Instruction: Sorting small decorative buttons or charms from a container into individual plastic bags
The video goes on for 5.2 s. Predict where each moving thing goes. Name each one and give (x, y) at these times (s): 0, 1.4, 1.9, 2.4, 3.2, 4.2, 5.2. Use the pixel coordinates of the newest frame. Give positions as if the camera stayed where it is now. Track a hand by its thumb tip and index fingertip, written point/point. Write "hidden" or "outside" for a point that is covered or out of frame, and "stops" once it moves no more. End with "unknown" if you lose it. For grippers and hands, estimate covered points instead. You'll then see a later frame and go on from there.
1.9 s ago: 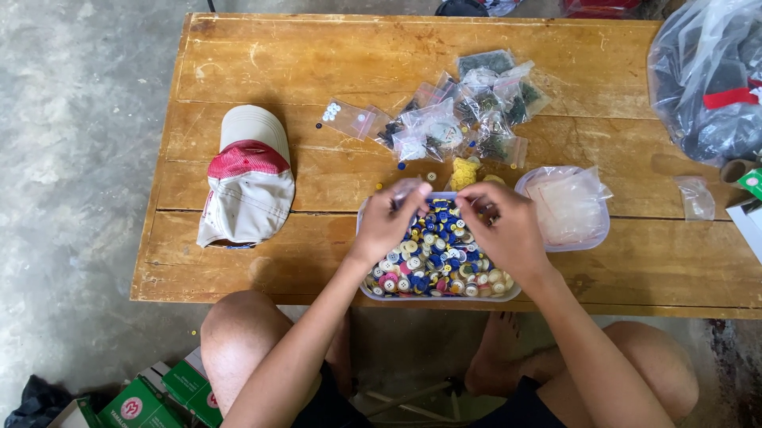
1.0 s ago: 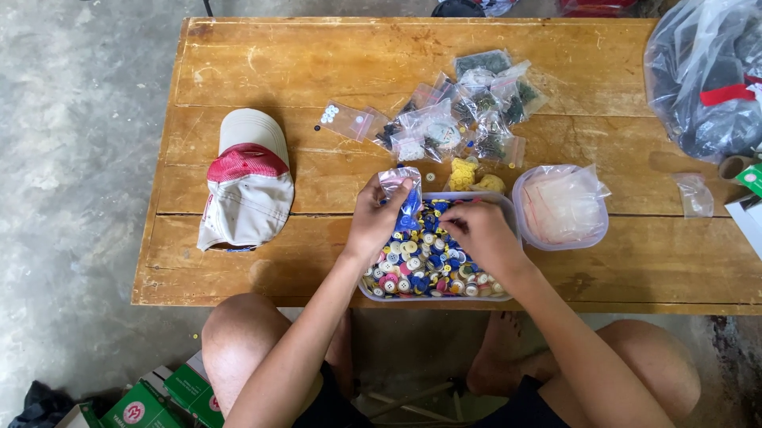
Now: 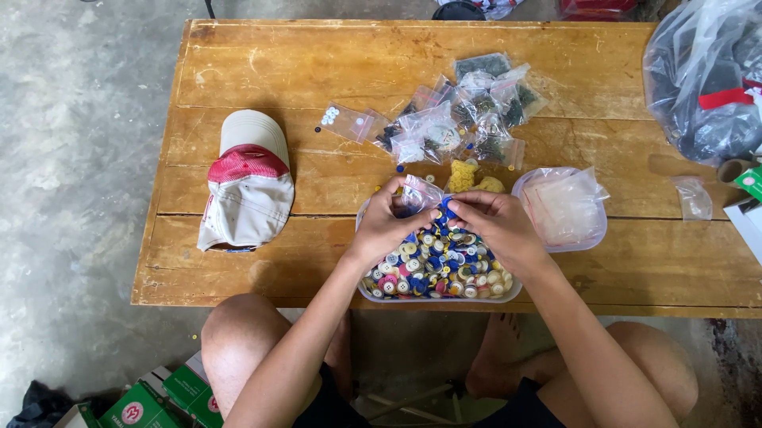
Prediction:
small clear zip bag of blue buttons: (414, 196) (406, 192) (387, 193) (388, 190) (397, 187) (394, 179) (413, 198)
left hand: (436, 213)/(425, 184) (416, 181)/(405, 160) (384, 161)/(387, 163) (368, 160)/(399, 177) (407, 172)/(400, 169) (410, 167)/(398, 159) (448, 210)/(423, 184)
right hand: (449, 206)/(448, 199) (439, 249)/(429, 249) (441, 232)/(436, 224) (428, 245)/(409, 236) (438, 232)/(431, 214) (422, 242)/(415, 221) (451, 206)/(454, 196)

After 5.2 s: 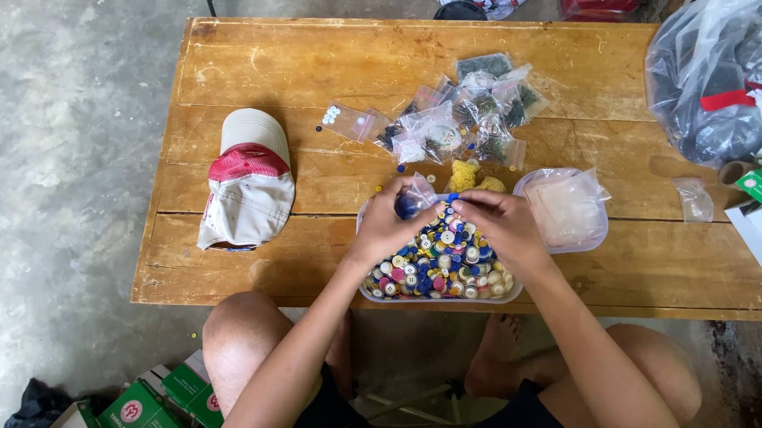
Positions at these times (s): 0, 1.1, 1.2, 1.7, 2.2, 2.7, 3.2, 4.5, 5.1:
small clear zip bag of blue buttons: (414, 197) (428, 213) (428, 213) (417, 203) (423, 210) (428, 214) (428, 208) (406, 189) (418, 203)
blue button: (452, 197) (447, 212) (447, 211) (459, 209) (461, 200) (446, 207) hidden hidden hidden
left hand: (449, 210)/(424, 184) (432, 233)/(431, 200) (432, 233)/(431, 198) (433, 220)/(423, 190) (433, 229)/(427, 197) (445, 233)/(440, 199) (451, 224)/(440, 195) (413, 176)/(423, 186) (447, 215)/(444, 201)
right hand: (452, 206)/(455, 196) (455, 217)/(443, 197) (455, 217)/(444, 198) (466, 210)/(455, 195) (459, 211)/(457, 190) (445, 215)/(447, 202) (451, 203)/(450, 198) (419, 287)/(414, 272) (443, 235)/(441, 222)

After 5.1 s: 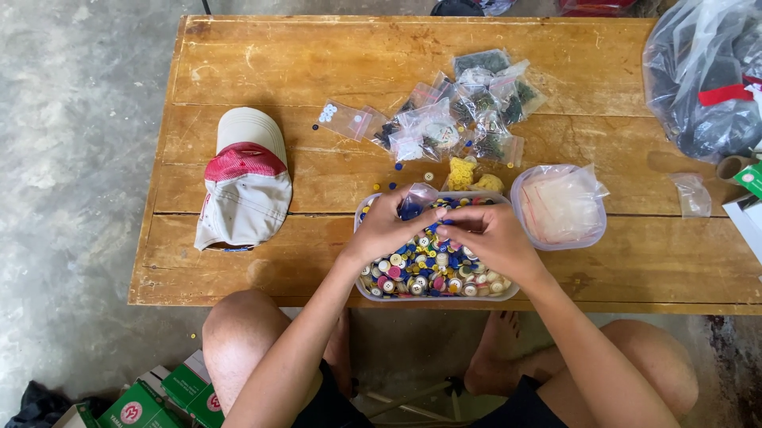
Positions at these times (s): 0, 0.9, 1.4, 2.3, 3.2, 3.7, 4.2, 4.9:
small clear zip bag of blue buttons: (416, 201) (409, 199) (408, 201) (418, 215) (436, 226) (434, 224) (406, 203) (407, 227)
blue button: (445, 220) (439, 208) (440, 213) (451, 201) (460, 220) hidden hidden hidden
left hand: (444, 213)/(442, 199) (432, 215)/(432, 193) (435, 216)/(434, 191) (442, 223)/(436, 206) (462, 243)/(455, 214) (463, 242)/(456, 217) (434, 208)/(428, 194) (418, 251)/(417, 229)
right hand: (441, 233)/(438, 220) (445, 221)/(440, 205) (445, 219)/(441, 207) (457, 205)/(453, 196) (456, 220)/(431, 206) (450, 215)/(440, 204) (453, 268)/(451, 257) (452, 250)/(446, 242)

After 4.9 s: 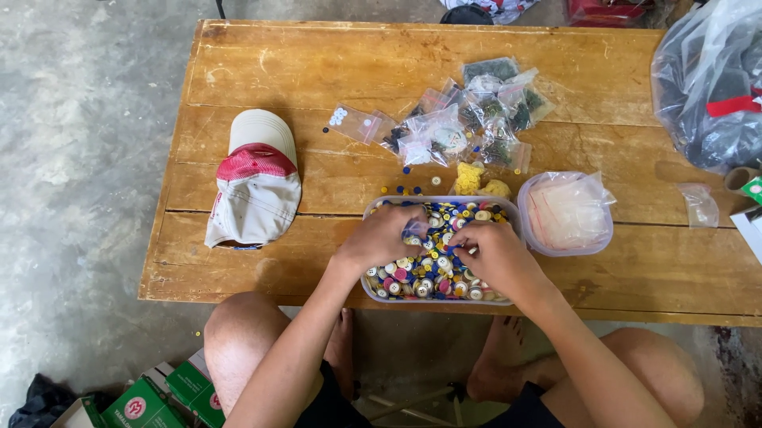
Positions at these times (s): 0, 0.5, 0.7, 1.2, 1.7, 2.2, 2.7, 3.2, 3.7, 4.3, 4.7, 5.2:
small clear zip bag of blue buttons: (414, 228) (413, 238) (417, 240) (421, 244) (422, 231) (409, 219) (422, 229) (413, 211) (424, 217) (429, 223) (433, 220) (400, 194)
blue button: hidden hidden hidden hidden hidden hidden hidden (436, 208) (455, 202) (442, 221) hidden hidden
left hand: (425, 253)/(425, 231) (412, 257)/(422, 234) (416, 257)/(427, 234) (420, 252)/(427, 237) (431, 243)/(436, 232) (412, 226)/(418, 221) (414, 235)/(420, 226) (431, 216)/(434, 209) (447, 223)/(449, 209) (455, 236)/(447, 222) (463, 235)/(458, 217) (424, 193)/(417, 199)
right hand: (458, 253)/(453, 245) (444, 266)/(439, 260) (436, 271)/(432, 264) (433, 267)/(430, 263) (435, 248)/(441, 239) (446, 242)/(437, 234) (433, 237)/(431, 228) (441, 217)/(435, 212) (457, 207)/(453, 201) (446, 223)/(438, 213) (448, 218)/(443, 217) (465, 231)/(465, 228)

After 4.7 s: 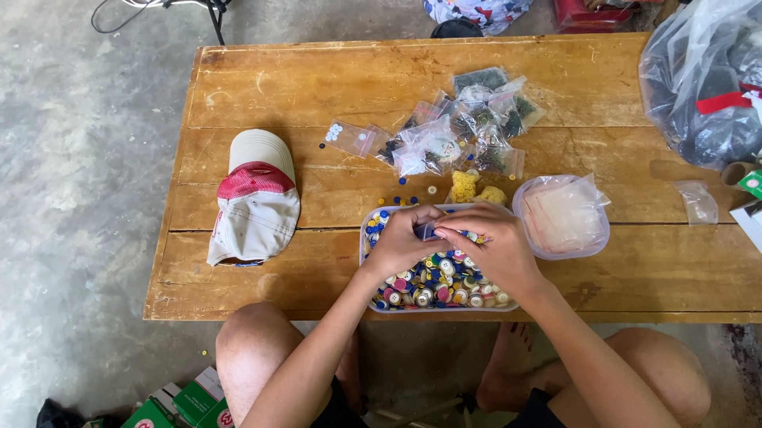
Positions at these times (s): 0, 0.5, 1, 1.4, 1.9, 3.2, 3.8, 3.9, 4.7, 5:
small clear zip bag of blue buttons: (427, 229) (395, 205) (396, 206) (409, 216) (423, 224) (432, 228) (412, 207) (411, 204) (415, 209) (412, 213)
blue button: hidden hidden hidden (446, 240) (453, 218) (442, 219) hidden hidden hidden hidden
left hand: (457, 243)/(452, 225) (418, 203)/(411, 210) (411, 199)/(398, 204) (430, 218)/(421, 209) (436, 232)/(431, 209) (440, 238)/(446, 213) (425, 207)/(398, 178) (428, 207)/(398, 180) (426, 206)/(426, 199) (429, 212)/(426, 203)
right hand: (441, 227)/(435, 225) (460, 239)/(460, 236) (444, 252)/(449, 238) (445, 248)/(442, 240) (453, 227)/(452, 214) (452, 222)/(439, 211) (465, 238)/(455, 230) (478, 254)/(474, 245) (473, 249)/(468, 244) (472, 257)/(457, 254)

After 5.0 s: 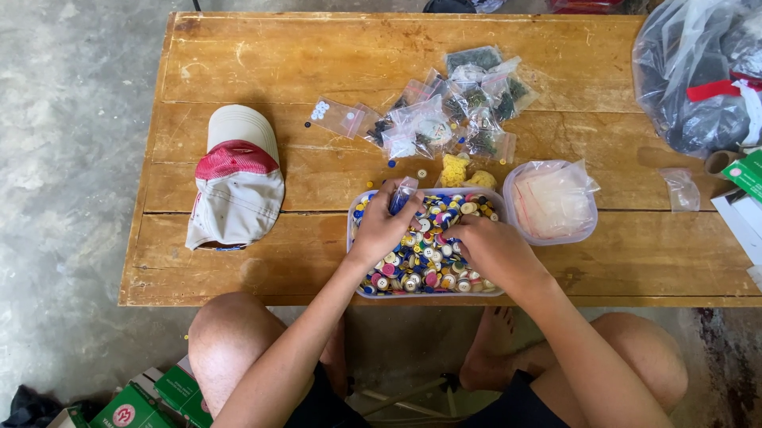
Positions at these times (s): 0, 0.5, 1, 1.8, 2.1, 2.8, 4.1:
left hand: (420, 195)/(417, 187) (426, 204)/(420, 194) (400, 197)/(400, 180) (399, 202)/(401, 177) (408, 201)/(411, 183) (432, 208)/(430, 192) (426, 206)/(428, 196)
right hand: (462, 242)/(446, 239) (458, 244)/(450, 238) (423, 246)/(414, 246) (414, 263)/(413, 254) (413, 249)/(408, 244) (436, 208)/(434, 200) (443, 206)/(435, 190)

